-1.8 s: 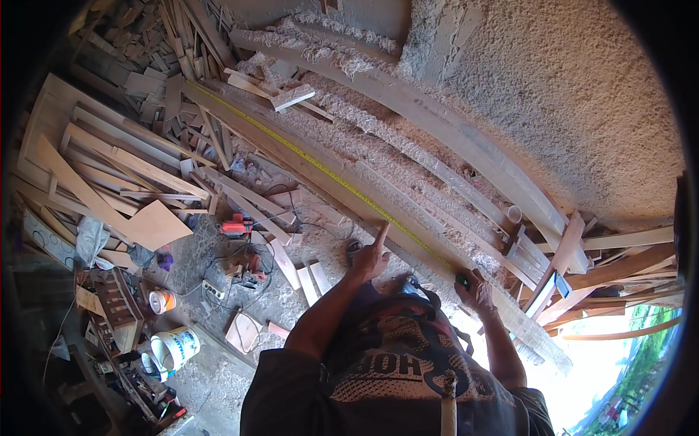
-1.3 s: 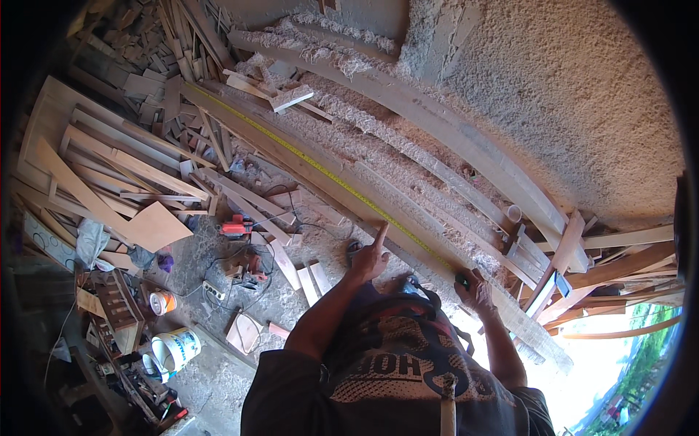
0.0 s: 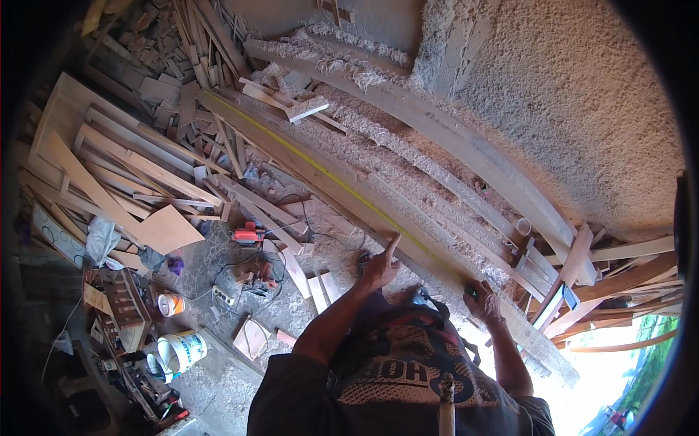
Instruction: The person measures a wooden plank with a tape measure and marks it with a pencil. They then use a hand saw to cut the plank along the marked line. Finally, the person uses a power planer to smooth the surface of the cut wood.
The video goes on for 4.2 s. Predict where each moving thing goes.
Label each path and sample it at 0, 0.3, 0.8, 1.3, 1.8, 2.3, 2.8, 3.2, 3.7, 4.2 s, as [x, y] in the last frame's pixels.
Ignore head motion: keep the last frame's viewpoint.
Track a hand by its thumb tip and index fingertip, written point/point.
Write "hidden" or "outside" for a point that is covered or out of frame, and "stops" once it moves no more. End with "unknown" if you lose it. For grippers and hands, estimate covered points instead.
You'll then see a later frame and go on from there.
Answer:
green tape measure: [472, 292] [454, 295] [412, 271] [362, 261] [362, 256] [363, 251] [365, 241] [354, 213] hidden hidden
long narrow wooden plank: [382, 216] [382, 216] [382, 216] [456, 282] [458, 278] [405, 229] [390, 217] [460, 259] [550, 331] outside
left hand: [400, 263]/[395, 235] [389, 231]/[390, 232] [368, 231]/[373, 231] [367, 231]/[377, 241] [365, 218]/[369, 233] [359, 216]/[366, 227] [365, 212]/[369, 218] [349, 173]/[368, 187] [547, 265]/[562, 242] outside/[597, 431]
right hand: [466, 297]/[469, 283] [448, 299]/[451, 287] [407, 279]/[415, 261] [423, 258]/[432, 250] [433, 273]/[436, 262] [446, 292]/[463, 289] [466, 294]/[477, 291] [471, 280]/[487, 276] [548, 342]/[560, 345] outside

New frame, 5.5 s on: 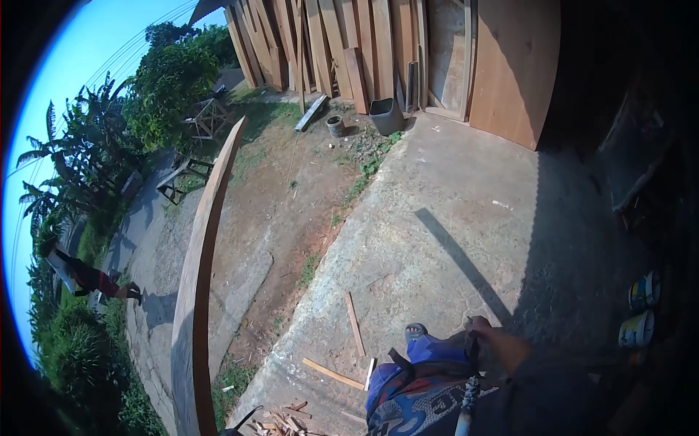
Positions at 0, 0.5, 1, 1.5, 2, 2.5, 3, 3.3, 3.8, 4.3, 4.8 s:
green tape measure: hidden [206, 228] [209, 138] [238, 111] [254, 98] [264, 90] [279, 74] [285, 70] [288, 71] [286, 72] [292, 69]
long narrow wooden plank: [192, 327] [209, 147] [225, 94] [243, 77] [255, 65] [269, 44] [282, 36] [286, 33] stops
wide plank with dark bark patch: [382, 49] [382, 49] [382, 49] [382, 49] [382, 49] [382, 49] [382, 49] [382, 49] [382, 49] [357, 38] [352, 37]
small green lighter: hidden hidden hidden hidden hidden [270, 49] [285, 36] [290, 32] [293, 34] [344, 22] [335, 27]
left hand: outside [170, 245]/[162, 247] [187, 139]/[187, 140] [221, 111]/[224, 112] [246, 98]/[252, 98] [259, 87]/[265, 85] [273, 73]/[277, 70] [281, 69]/[284, 65] [283, 69]/[288, 67] [285, 69]/[289, 69] [293, 65]/[296, 66]
right hand: [463, 326]/[470, 328] [388, 215]/[395, 218] [375, 197]/[382, 202] [279, 103]/[283, 111] [255, 66]/[255, 72] [265, 49]/[268, 50] [280, 36]/[284, 38] [285, 34]/[290, 35] [288, 35]/[293, 37] [338, 22]/[347, 22] [330, 26]/[334, 26]

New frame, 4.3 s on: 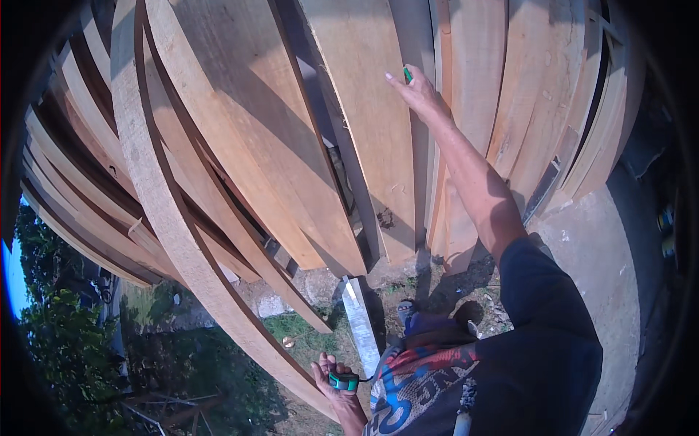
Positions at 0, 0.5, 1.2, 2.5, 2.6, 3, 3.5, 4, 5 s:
green tape measure: [344, 381] [349, 362] [339, 379] [520, 435] outside outside [585, 435] hidden hidden
wide plank with dark bark patch: [374, 109] [383, 109] [371, 68] [614, 370] [609, 379] [610, 384] [612, 419] hidden hidden
small green lighter: [407, 75] [406, 108] [419, 230] outside outside outside hidden hidden hidden
left hand: [309, 365]/[322, 355] [320, 337]/[333, 331] [329, 351]/[335, 346] [545, 420]/[549, 415] [545, 424]/[548, 422] [570, 421]/[566, 429] outside unknown
right hand: [385, 77]/[408, 71] [381, 111]/[394, 105] [396, 218]/[415, 194] outside outside outside unknown

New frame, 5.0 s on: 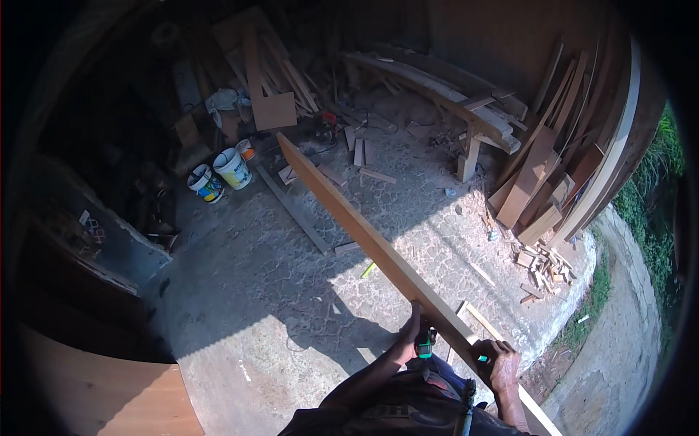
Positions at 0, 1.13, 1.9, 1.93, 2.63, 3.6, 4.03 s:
green tape measure: [425, 341] [396, 136] [405, 96] [404, 96] [397, 80] [428, 79] [440, 85]
wide plank with dark bark patch: [410, 283] [448, 126] [423, 74] [422, 73] [418, 67] [421, 55] [421, 55]
small green lighter: [483, 359] hidden hidden hidden hidden [431, 75] hidden
left hand: [412, 302]/[435, 320] [390, 115]/[407, 119] [407, 84]/[408, 88] [406, 84]/[406, 88] [398, 73]/[398, 74] [424, 77]/[426, 81] [437, 83]/[436, 87]
right hand: [482, 359]/[484, 349] [489, 173]/[498, 170] [486, 121]/[490, 123] [482, 119]/[487, 122] [450, 91]/[459, 96] [425, 69]/[428, 77] [434, 80]/[439, 85]

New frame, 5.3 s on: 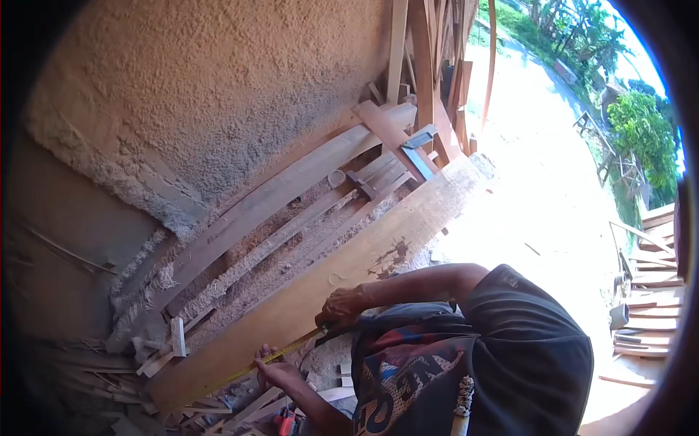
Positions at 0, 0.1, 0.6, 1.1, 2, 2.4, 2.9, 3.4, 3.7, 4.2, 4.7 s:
green tape measure: [327, 323] [318, 341] [319, 328] [329, 318] [316, 324] [335, 299] [347, 288] [282, 331] [220, 375] [198, 381] [191, 383]
left hand: [252, 361]/[257, 350] [270, 348]/[277, 337] [286, 321]/[298, 315] [307, 308]/[318, 305] [327, 301]/[326, 310] [347, 274]/[340, 284] [356, 262]/[348, 273] [288, 307]/[284, 311] [222, 358]/[218, 362] [199, 366]/[194, 373] [192, 369]/[186, 373]
right hand: [333, 335]/[325, 326] [322, 348]/[313, 336] [322, 338]/[309, 327] [344, 320]/[327, 307] [416, 198]/[410, 208] [438, 191]/[430, 200] [439, 189]/[431, 195] [439, 204]/[437, 199] [406, 240]/[405, 245] [367, 280]/[370, 275] [360, 282]/[365, 284]

